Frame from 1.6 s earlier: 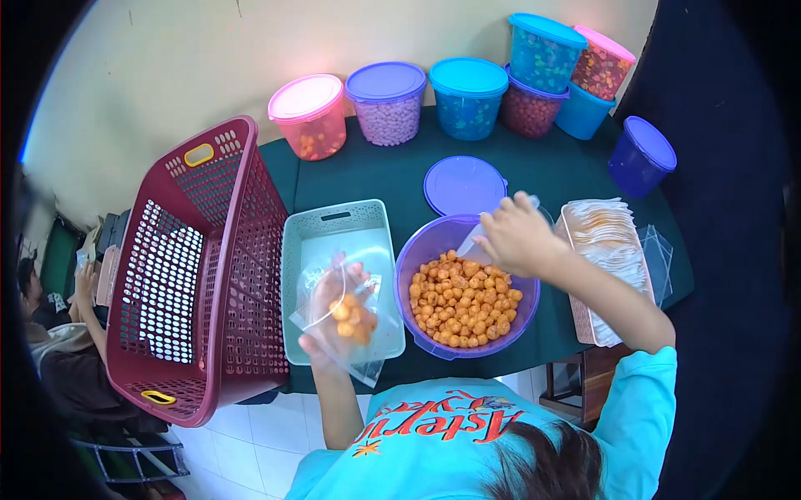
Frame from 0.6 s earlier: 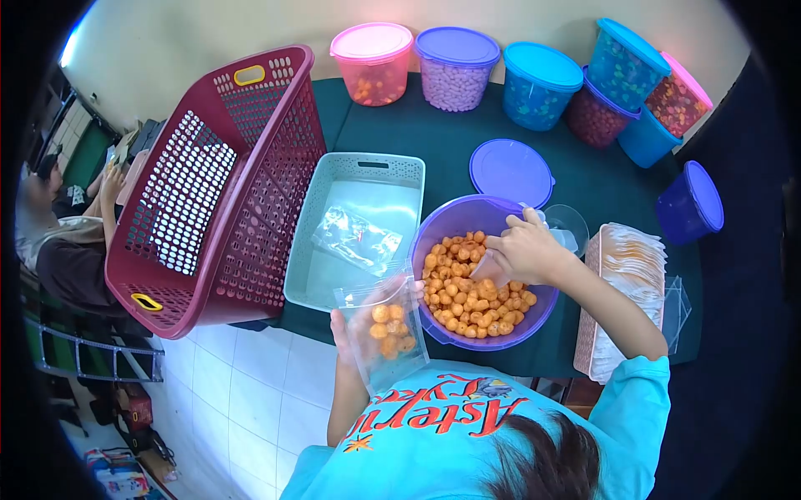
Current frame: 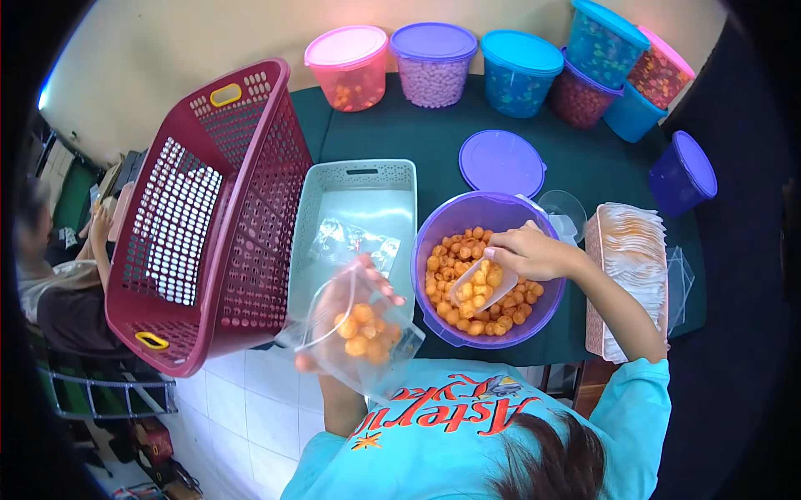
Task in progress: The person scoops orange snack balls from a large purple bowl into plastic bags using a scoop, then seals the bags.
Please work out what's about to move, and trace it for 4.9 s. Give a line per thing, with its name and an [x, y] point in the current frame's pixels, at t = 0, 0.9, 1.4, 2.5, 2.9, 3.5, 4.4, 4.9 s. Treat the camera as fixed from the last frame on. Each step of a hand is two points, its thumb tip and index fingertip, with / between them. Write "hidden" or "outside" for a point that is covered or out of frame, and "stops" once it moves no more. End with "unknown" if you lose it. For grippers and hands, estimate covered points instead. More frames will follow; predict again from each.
translucent plastic scoop: [489, 280] [565, 196] [538, 200] [516, 255] stops
clear zip bag: [357, 332] [491, 237] [485, 244] [482, 245] [478, 248] [476, 272] [471, 330] [357, 360]
left hand: [284, 380]/[360, 258] [533, 272]/[497, 184] [530, 270]/[491, 197] [508, 306]/[481, 188] [533, 328]/[490, 203] [495, 316]/[522, 233] [474, 384]/[472, 366] [285, 394]/[286, 388]
right hand: [491, 251]/[497, 258] [586, 159]/[596, 181] [556, 172]/[563, 195] [524, 226]/[498, 187] [505, 256]/[516, 196] [549, 276]/[548, 242] [498, 372]/[495, 362] [303, 393]/[300, 386]

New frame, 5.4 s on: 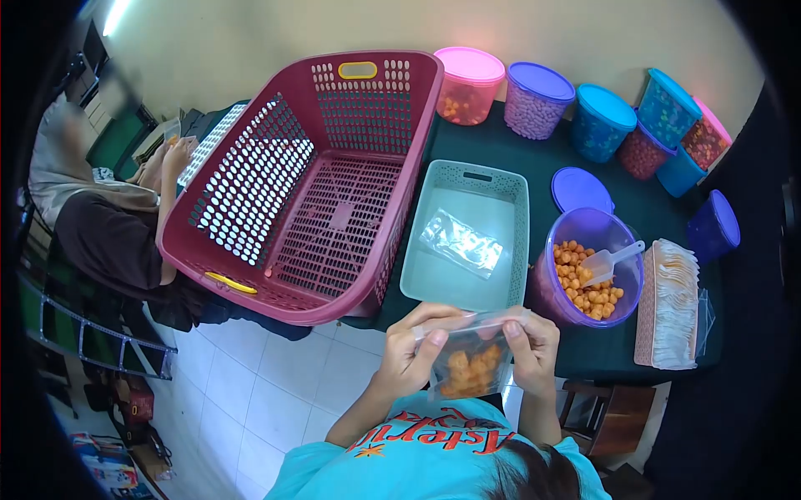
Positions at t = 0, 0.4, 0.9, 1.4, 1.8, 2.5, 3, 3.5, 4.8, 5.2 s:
clear zip bag: [472, 356] [454, 341] [478, 315] [394, 171] stops
clear zip bag: hidden hidden hidden hidden hidden hidden [709, 258] [632, 305] [561, 334] [585, 345]
left hand: [442, 328]/[464, 321] [450, 332]/[445, 327] [433, 330]/[436, 279] [454, 347]/[446, 309] [491, 312]/[489, 331] [593, 258]/[591, 269] [627, 241]/[632, 238] [620, 254]/[642, 275] [589, 324]/[588, 304] [592, 337]/[594, 313]
right hand: [507, 323]/[486, 325] [465, 333]/[462, 325] [523, 279]/[505, 272] [418, 259]/[416, 210] [600, 322]/[592, 323] [687, 302]/[687, 300] [735, 263]/[744, 255] [653, 279]/[662, 261] [598, 339]/[599, 330] [641, 302]/[645, 280]

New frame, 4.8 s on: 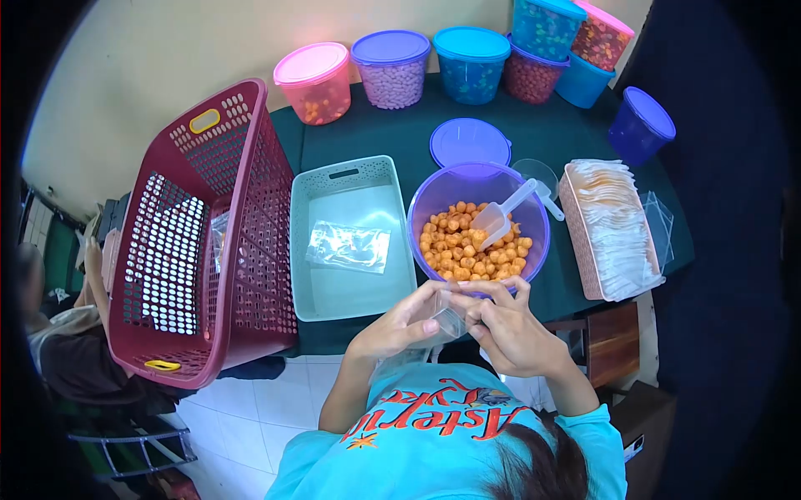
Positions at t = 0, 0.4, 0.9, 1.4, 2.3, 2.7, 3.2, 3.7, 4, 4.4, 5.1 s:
translucent plastic scoop: [498, 217] [498, 217] [475, 219] [460, 252] [460, 236] [504, 196] [463, 211] [460, 225] [460, 245] [479, 214] [485, 231]
clear zip bag: [419, 337] [464, 336] [441, 317] [437, 307] [438, 262] [388, 270] [420, 295] [443, 305] [443, 307] [426, 300] [407, 285]
left hand: [436, 325]/[458, 287] [462, 330]/[476, 290] [474, 341]/[422, 283] [468, 341]/[419, 277] [466, 293]/[431, 219] [410, 302]/[381, 224] [446, 328]/[403, 259] [476, 323]/[420, 274] [476, 321]/[419, 273] [468, 317]/[403, 260] unknown
right hand: [475, 328]/[471, 319] [524, 268]/[520, 240] [489, 227]/[476, 202] [486, 257]/[461, 226] [490, 231]/[466, 207] [528, 204]/[507, 171] [484, 208]/[460, 193] [482, 229]/[459, 208] [489, 248]/[460, 221] [510, 224]/[482, 188] [519, 246]/[497, 200]

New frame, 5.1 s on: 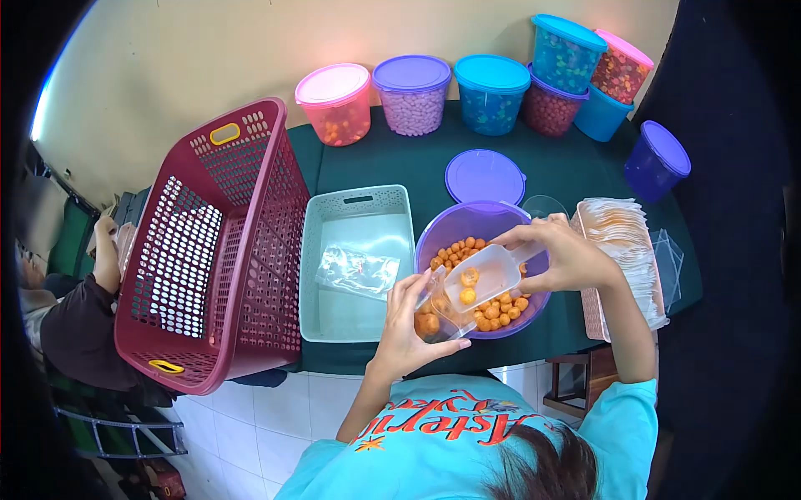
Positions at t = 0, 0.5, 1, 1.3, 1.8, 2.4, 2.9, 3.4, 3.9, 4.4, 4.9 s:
clear zip bag: [406, 324] [391, 312] [428, 306] [410, 327] [418, 300] [395, 313] [431, 350] [516, 348] [528, 356] [428, 377] [315, 362]
right hand: [518, 294]/[501, 247] [501, 291]/[491, 255] [464, 318]/[432, 265] [450, 353]/[413, 294] [458, 292]/[409, 258] [430, 311]/[428, 272] [449, 336]/[443, 325] [543, 327]/[527, 325] [539, 334]/[535, 327] [427, 360]/[426, 352] [364, 327]/[343, 303]

